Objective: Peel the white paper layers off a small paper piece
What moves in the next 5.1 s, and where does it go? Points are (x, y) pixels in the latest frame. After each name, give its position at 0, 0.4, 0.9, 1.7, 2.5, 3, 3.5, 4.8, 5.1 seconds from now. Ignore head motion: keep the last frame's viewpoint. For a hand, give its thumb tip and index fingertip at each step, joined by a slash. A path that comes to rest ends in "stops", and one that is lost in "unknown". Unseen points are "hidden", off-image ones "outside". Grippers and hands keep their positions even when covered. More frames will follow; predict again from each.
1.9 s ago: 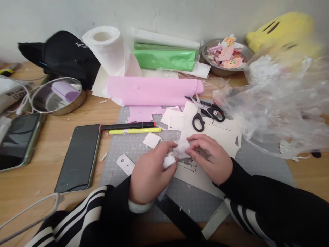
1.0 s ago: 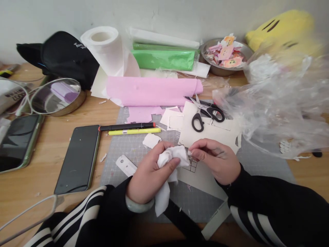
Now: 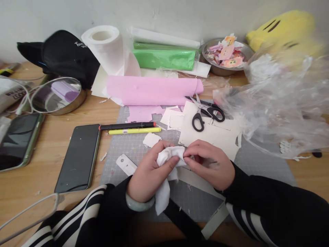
small white paper piece: (179, 154) (179, 153) (179, 153) (184, 143) stops
crumpled white wipe: (166, 172) (165, 172) (166, 171) (167, 169) (171, 168) (172, 167) (171, 166) (169, 163) (169, 163)
left hand: (179, 156)/(176, 152) (178, 155)/(176, 150) (179, 156)/(176, 149) (171, 148)/(168, 151) (178, 175)/(172, 172) (177, 173)/(173, 171) (189, 168)/(183, 167) (186, 163)/(178, 166) (185, 163)/(178, 165)
right hand: (187, 159)/(183, 160) (183, 171)/(176, 155) (184, 166)/(177, 157) (190, 156)/(190, 147) (188, 167)/(190, 168) (188, 170)/(190, 170) (188, 164)/(190, 167) stops

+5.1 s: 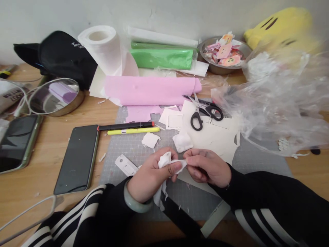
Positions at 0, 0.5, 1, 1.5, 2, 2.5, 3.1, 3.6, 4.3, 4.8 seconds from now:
crumpled white wipe: (168, 163) (168, 163) (168, 163) (167, 163) (167, 163) (166, 163) (169, 165) (169, 166) (166, 174) (167, 176)
left hand: (184, 162)/(177, 165) (182, 163)/(176, 165) (183, 163)/(176, 165) (183, 164)/(175, 166) (184, 164)/(174, 166) (182, 163)/(173, 166) (186, 169)/(177, 167) (188, 172)/(176, 167) (173, 151)/(174, 163) (176, 153)/(171, 161)
right hand: (185, 162)/(189, 163) (189, 154)/(195, 160) (185, 164)/(185, 163) (190, 167)/(188, 168) (189, 162)/(191, 165) (195, 152)/(200, 157) (183, 165)/(188, 168) (191, 150)/(193, 159) (187, 174)/(189, 174) (185, 180)/(186, 179)

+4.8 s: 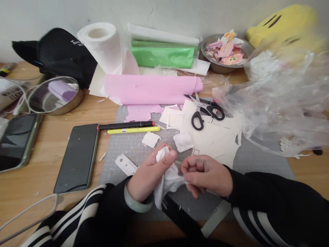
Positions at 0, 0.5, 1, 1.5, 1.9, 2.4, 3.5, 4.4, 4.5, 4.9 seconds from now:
crumpled white wipe: (168, 176) (169, 173) (171, 175) (171, 169) (172, 169) (173, 169) (172, 167) (171, 167) (172, 168) (173, 170)
left hand: (177, 153)/(171, 161) (186, 173)/(178, 160) (177, 156)/(172, 159) (180, 157)/(175, 160) (182, 159)/(178, 162) (181, 161)/(177, 163) stops
right hand: (186, 180)/(187, 179) (187, 173)/(189, 174) (187, 171)/(190, 172) (187, 176)/(189, 175) (183, 173)/(185, 174) (184, 177)/(185, 177) (183, 174)/(184, 173) (182, 167)/(182, 167) (181, 171)/(181, 171) (185, 170)/(188, 172)

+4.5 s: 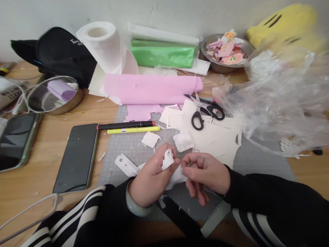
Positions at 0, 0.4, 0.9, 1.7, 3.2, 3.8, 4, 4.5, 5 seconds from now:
right hand: (180, 171)/(181, 171) (185, 170)/(188, 172) (190, 152)/(191, 157) (183, 181)/(183, 177) (187, 184)/(185, 180) (191, 165)/(192, 162) (189, 157)/(192, 157) (186, 177)/(187, 176) (190, 161)/(193, 159)

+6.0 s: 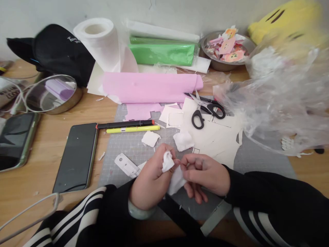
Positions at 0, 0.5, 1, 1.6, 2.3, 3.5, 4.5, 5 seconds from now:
left hand: (177, 158)/(175, 162) (178, 160)/(175, 163) (177, 158)/(174, 161) (178, 160)/(174, 162) (180, 163)/(176, 164) (179, 160)/(175, 163) (180, 162)/(175, 164) (180, 164)/(177, 166)
right hand: (183, 178)/(182, 173) (183, 178)/(184, 175) (187, 170)/(186, 167) (180, 172)/(182, 173) (186, 177)/(183, 174) (187, 157)/(190, 159) (181, 170)/(183, 169) (189, 181)/(186, 178)

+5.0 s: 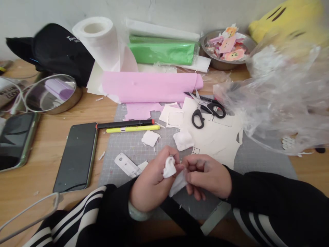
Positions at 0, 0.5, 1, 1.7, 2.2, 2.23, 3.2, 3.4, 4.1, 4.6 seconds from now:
crumpled white wipe: (173, 174) (172, 174) (170, 168) (173, 171) stops
left hand: (180, 164)/(177, 166) (180, 162)/(176, 166) (174, 157)/(171, 159) (177, 159)/(174, 162) (179, 161)/(175, 164) stops
right hand: (189, 181)/(186, 178) (183, 177)/(182, 172) (187, 181)/(185, 177) (181, 175)/(181, 172) (182, 177)/(182, 173) (182, 177)/(183, 173) (185, 176)/(184, 171) (188, 173)/(187, 169) (189, 176)/(185, 171) (189, 179)/(185, 177)

